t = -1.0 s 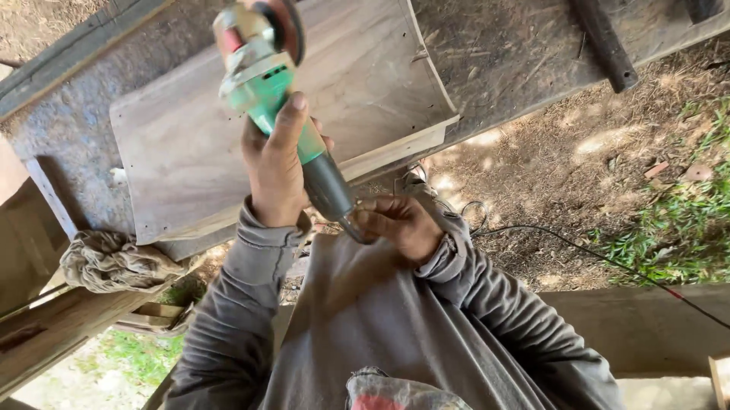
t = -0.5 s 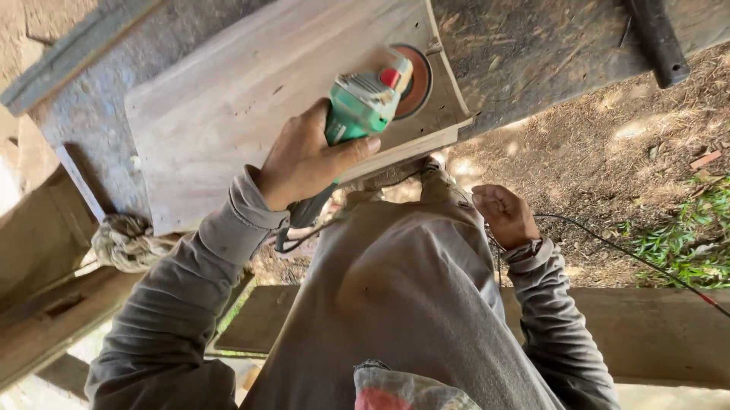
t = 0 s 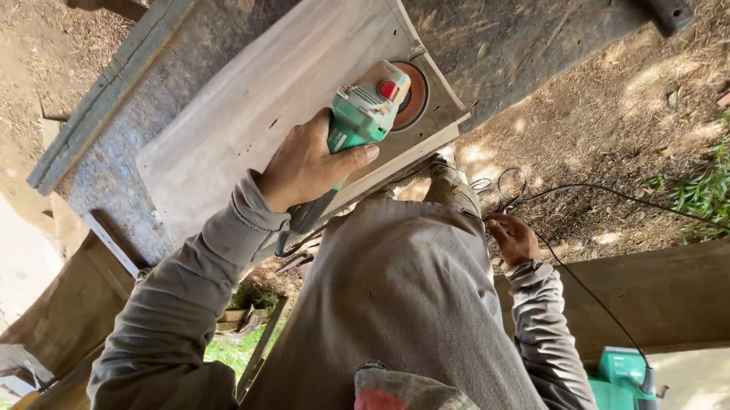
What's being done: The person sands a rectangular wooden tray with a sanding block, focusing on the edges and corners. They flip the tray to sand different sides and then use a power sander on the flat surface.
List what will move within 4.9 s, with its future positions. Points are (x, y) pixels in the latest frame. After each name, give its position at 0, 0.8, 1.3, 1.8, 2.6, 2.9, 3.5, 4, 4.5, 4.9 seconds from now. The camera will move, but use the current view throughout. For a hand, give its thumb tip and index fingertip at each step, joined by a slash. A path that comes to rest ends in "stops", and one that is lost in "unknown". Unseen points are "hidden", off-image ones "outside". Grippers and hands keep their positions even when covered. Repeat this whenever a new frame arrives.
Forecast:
green angle grinder with sanding disc: (354, 128) (369, 137) (366, 115) (374, 81) (347, 17) (338, 17) (344, 34) (367, 83) (385, 123) (384, 120)
left hand: (375, 155)/(357, 129) (386, 166)/(368, 138) (390, 144)/(364, 112) (399, 103)/(385, 77) (378, 24)/(365, 24) (366, 15)/(365, 16) (373, 41)/(360, 38) (391, 105)/(372, 87) (405, 151)/(383, 118) (407, 148)/(382, 116)
right hand: (491, 223)/(491, 217) (500, 210)/(502, 206) (499, 205)/(501, 201) (524, 218)/(526, 214) (526, 232)/(524, 226) (531, 231)/(530, 227) (532, 229)/(533, 226) (527, 214)/(529, 209) (518, 222)/(519, 217) (523, 221)/(522, 218)

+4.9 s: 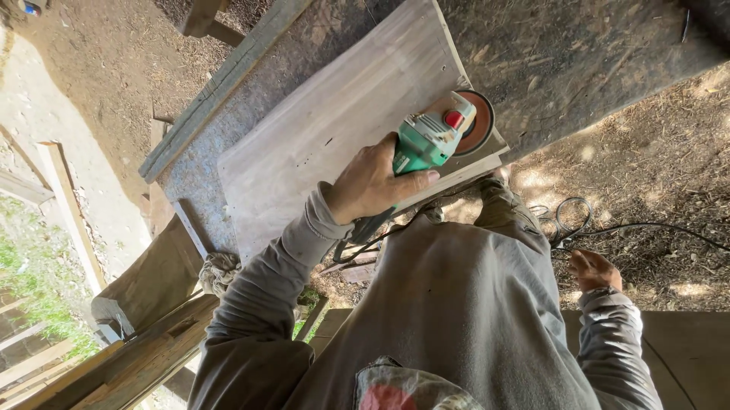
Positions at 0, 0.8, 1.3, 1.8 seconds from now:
green angle grinder with sanding disc: (415, 151) (395, 75) (369, 54) (387, 61)
left hand: (434, 177)/(415, 147) (418, 88)/(405, 76) (392, 61)/(388, 63) (410, 65)/(405, 64)
right hand: (572, 253)/(573, 251) (582, 256)/(586, 253) (588, 256)/(590, 253) (593, 256)/(597, 254)

